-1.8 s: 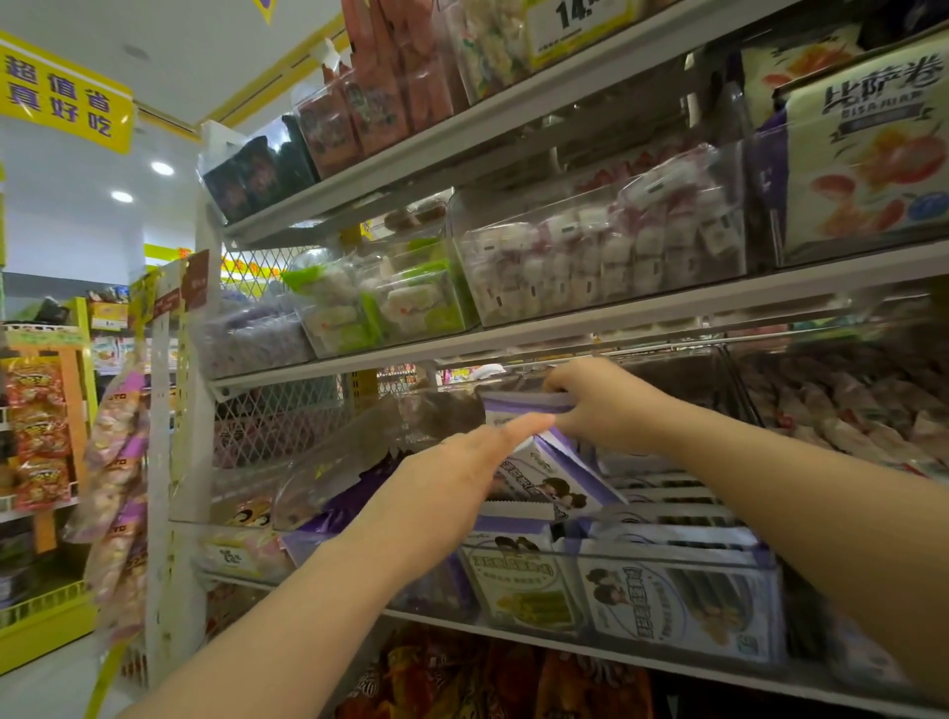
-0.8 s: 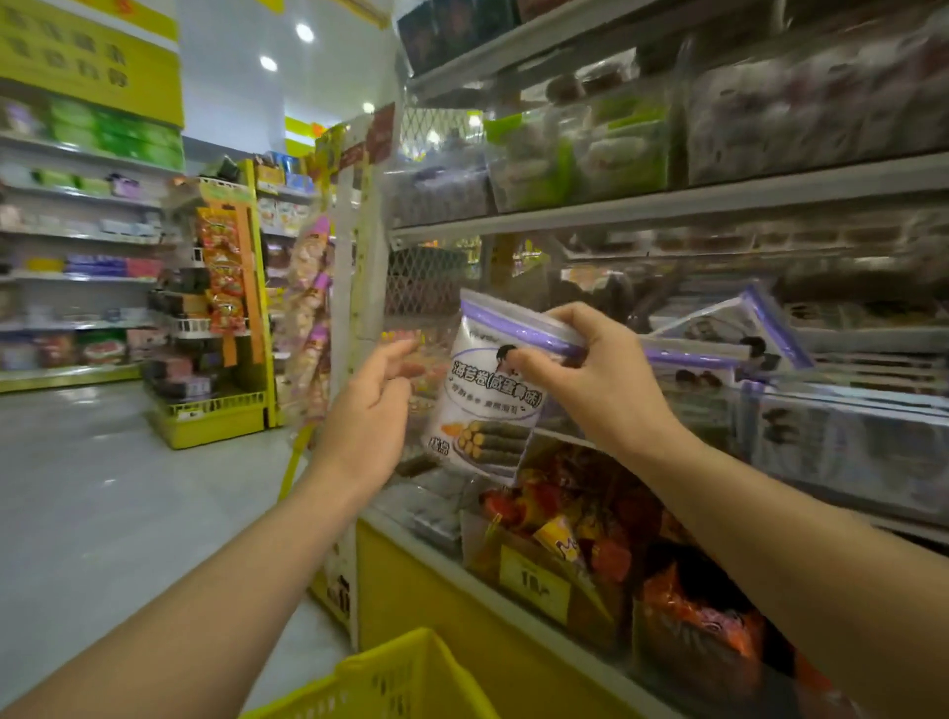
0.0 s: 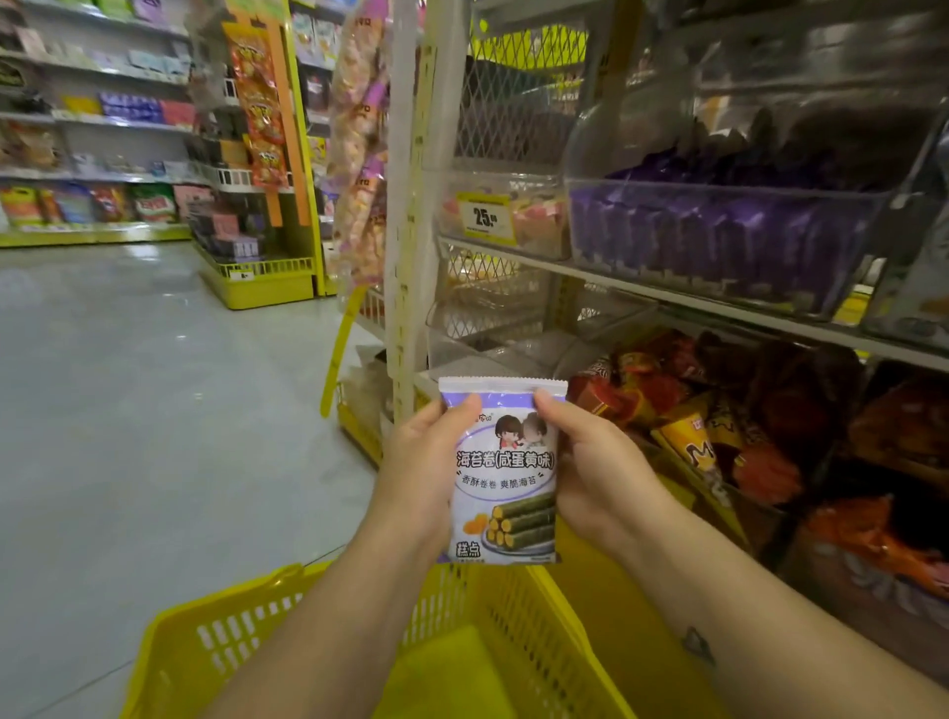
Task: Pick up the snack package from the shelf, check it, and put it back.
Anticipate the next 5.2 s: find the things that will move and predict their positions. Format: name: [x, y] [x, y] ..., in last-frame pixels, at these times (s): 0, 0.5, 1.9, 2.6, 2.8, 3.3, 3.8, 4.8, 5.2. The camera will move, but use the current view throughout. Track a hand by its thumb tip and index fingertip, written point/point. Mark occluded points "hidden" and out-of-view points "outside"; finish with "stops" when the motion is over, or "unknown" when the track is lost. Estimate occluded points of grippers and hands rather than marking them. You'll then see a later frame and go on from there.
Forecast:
white and purple seaweed roll packet: [503, 471] [499, 450] [523, 440] [542, 436] [555, 434] [573, 423] [570, 444] [569, 467] [588, 453]
left hand: [482, 401]/[502, 398] [445, 370]/[479, 377] [509, 409]/[525, 375] [519, 471]/[523, 400] [516, 481]/[517, 410] [539, 459]/[559, 404] [573, 487]/[546, 407] [546, 475]/[533, 384] [592, 504]/[571, 371]
right hand: [522, 398]/[488, 409] [525, 448]/[503, 466] [556, 413]/[556, 371] [567, 413]/[584, 342] [571, 411]/[587, 359] [589, 389]/[628, 364] [571, 401]/[562, 374] [564, 426]/[536, 394] [588, 408]/[555, 381]

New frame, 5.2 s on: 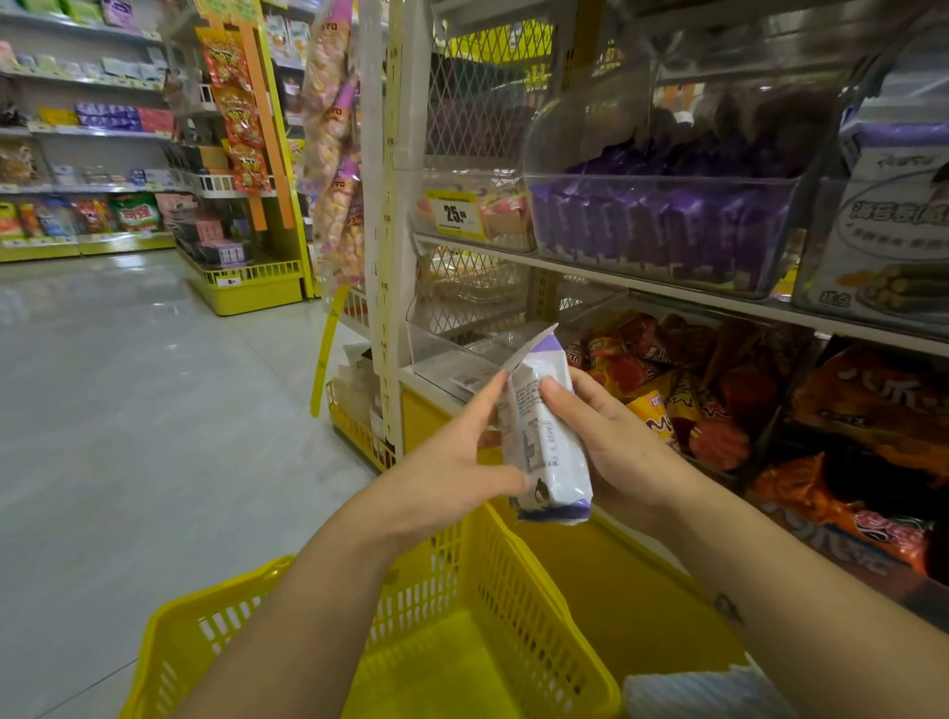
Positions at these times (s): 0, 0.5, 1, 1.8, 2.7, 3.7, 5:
white and purple seaweed roll packet: [546, 430] [720, 380] outside outside outside outside hidden
white and purple seaweed roll packet: hidden outside outside outside [934, 143] outside [493, 437]
left hand: [549, 476]/[529, 356] [720, 416]/[730, 339] outside outside [927, 127]/[944, 120] outside [458, 371]/[472, 375]
right hand: [542, 388]/[516, 367] [752, 315]/[736, 283] unknown

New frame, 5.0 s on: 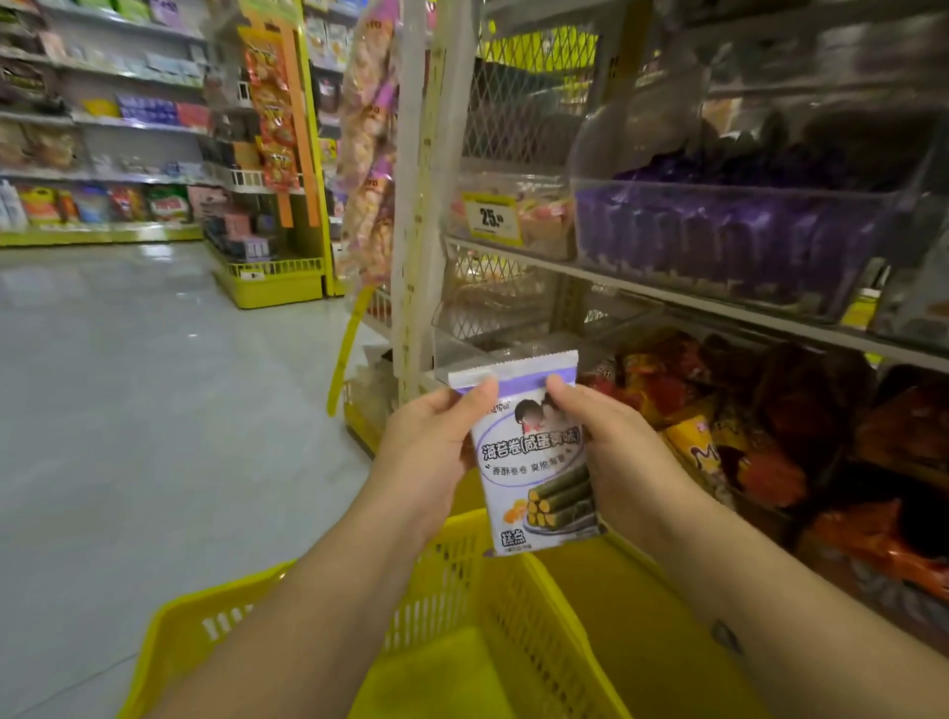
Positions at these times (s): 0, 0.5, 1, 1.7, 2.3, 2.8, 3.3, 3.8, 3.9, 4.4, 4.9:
white and purple seaweed roll packet: [528, 454] [550, 465] [571, 428] [531, 427] [535, 408] [523, 399] [535, 391] [551, 421] [552, 427] [545, 440] [568, 434]
left hand: [498, 382]/[511, 387] [492, 377]/[519, 386] [540, 440]/[561, 432] [544, 406]/[574, 409] [515, 417]/[496, 345] [492, 403]/[490, 360] [518, 395]/[509, 356] [541, 400]/[556, 383] [533, 401]/[550, 373] [497, 395]/[501, 370] [564, 484]/[525, 368]
right hand: [541, 383]/[514, 400] [585, 375]/[536, 404] [579, 424]/[543, 440] [558, 442]/[526, 409] [569, 451]/[575, 368] [582, 431]/[567, 390] [623, 381]/[590, 387] [551, 447]/[547, 403] [541, 458]/[541, 407] [528, 470]/[525, 410] [561, 447]/[555, 412]

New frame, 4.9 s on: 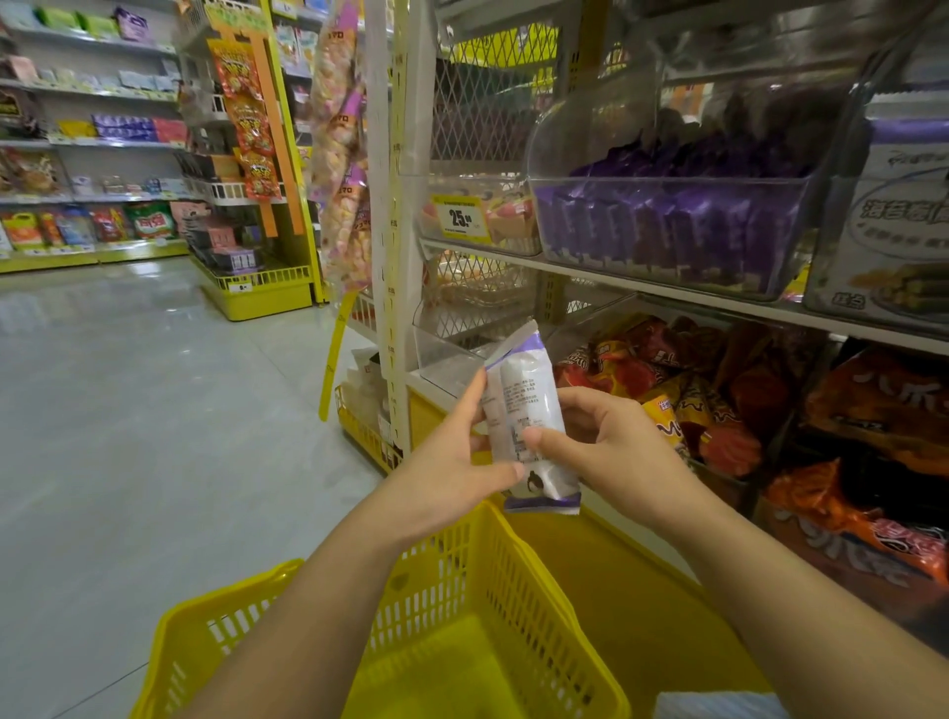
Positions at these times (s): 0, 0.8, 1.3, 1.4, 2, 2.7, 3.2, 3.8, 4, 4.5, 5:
white and purple seaweed roll packet: [529, 421] [783, 297] hidden hidden outside outside outside outside outside hidden hidden
white and purple seaweed roll packet: hidden hidden hidden hidden hidden hidden outside [785, 63] [651, 273] [474, 456] [465, 454]
left hand: [531, 468]/[493, 362] [741, 342]/[769, 262] outside outside outside [914, 96]/[894, 95] outside outside [594, 149]/[606, 145] [454, 385]/[463, 388] [431, 379]/[443, 387]
right hand: [525, 433]/[518, 401] [915, 257]/[820, 223] unknown

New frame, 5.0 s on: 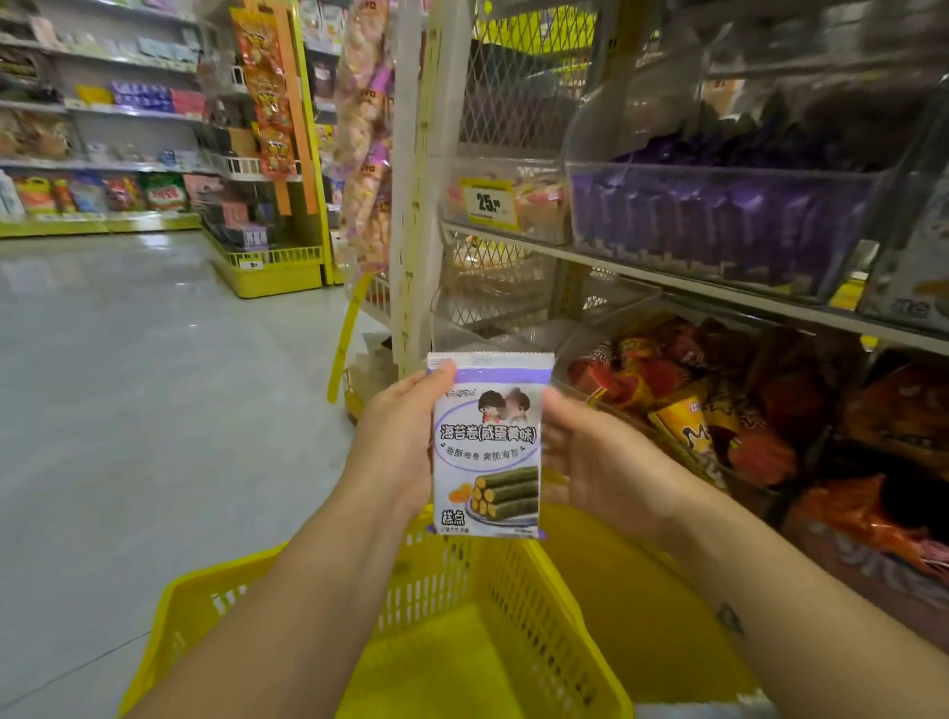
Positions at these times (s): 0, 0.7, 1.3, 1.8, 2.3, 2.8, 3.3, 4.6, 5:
white and purple seaweed roll packet: [488, 445] [530, 403] [517, 375] [539, 394] [505, 378] [514, 377] [523, 385] [515, 425] [528, 400]
left hand: [457, 365]/[469, 374] [501, 414]/[517, 416] [538, 390]/[504, 343] [523, 403]/[527, 354] [480, 400]/[462, 339] [488, 382]/[458, 340] [518, 383]/[521, 337] [506, 442]/[466, 344] [525, 418]/[501, 349]
right hand: [529, 396]/[489, 413] [552, 403]/[519, 424] [536, 400]/[505, 370] [540, 426]/[557, 354] [528, 456]/[525, 345] [553, 407]/[536, 353] [535, 424]/[522, 364] [531, 437]/[506, 390] [542, 407]/[528, 368]

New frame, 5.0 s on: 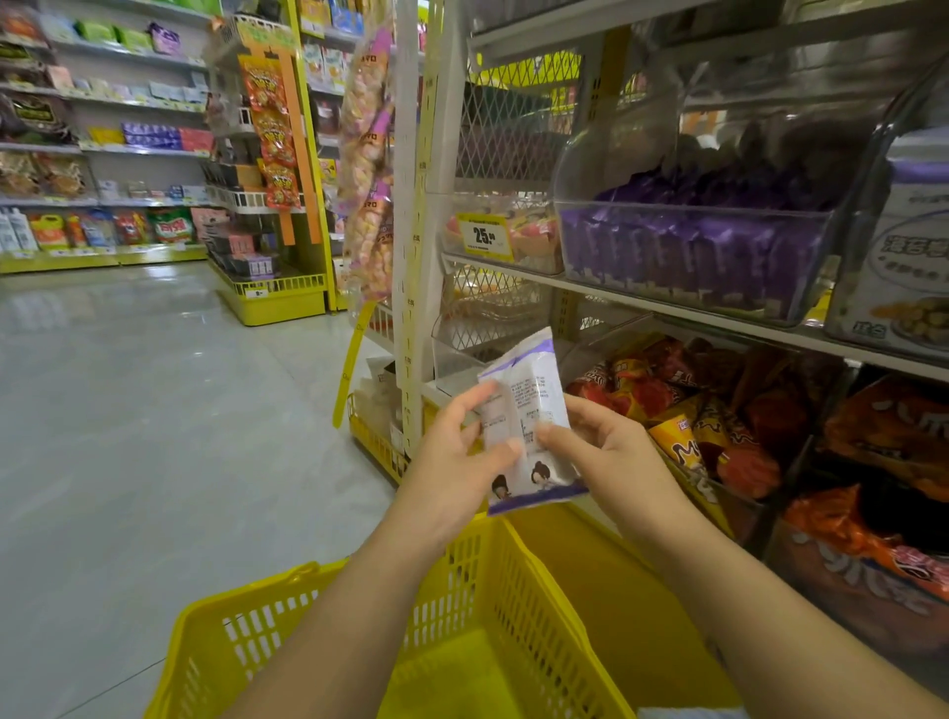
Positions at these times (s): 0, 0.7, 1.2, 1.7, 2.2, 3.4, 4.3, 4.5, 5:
white and purple seaweed roll packet: hidden outside outside outside [912, 201] [912, 201] hidden hidden hidden
white and purple seaweed roll packet: [525, 422] [691, 387] outside outside outside outside outside hidden hidden
white and purple seaweed roll packet: hidden hidden hidden hidden hidden outside [550, 386] [476, 449] [497, 480]
left hand: [523, 439]/[498, 375] [650, 402]/[649, 374] outside outside outside outside [505, 283]/[506, 287] [452, 364]/[456, 362] [463, 414]/[477, 411]
right hand: [538, 428]/[524, 393] [694, 344]/[701, 263] outside outside outside outside [563, 286]/[536, 317] [498, 373]/[472, 389] [513, 406]/[480, 421]

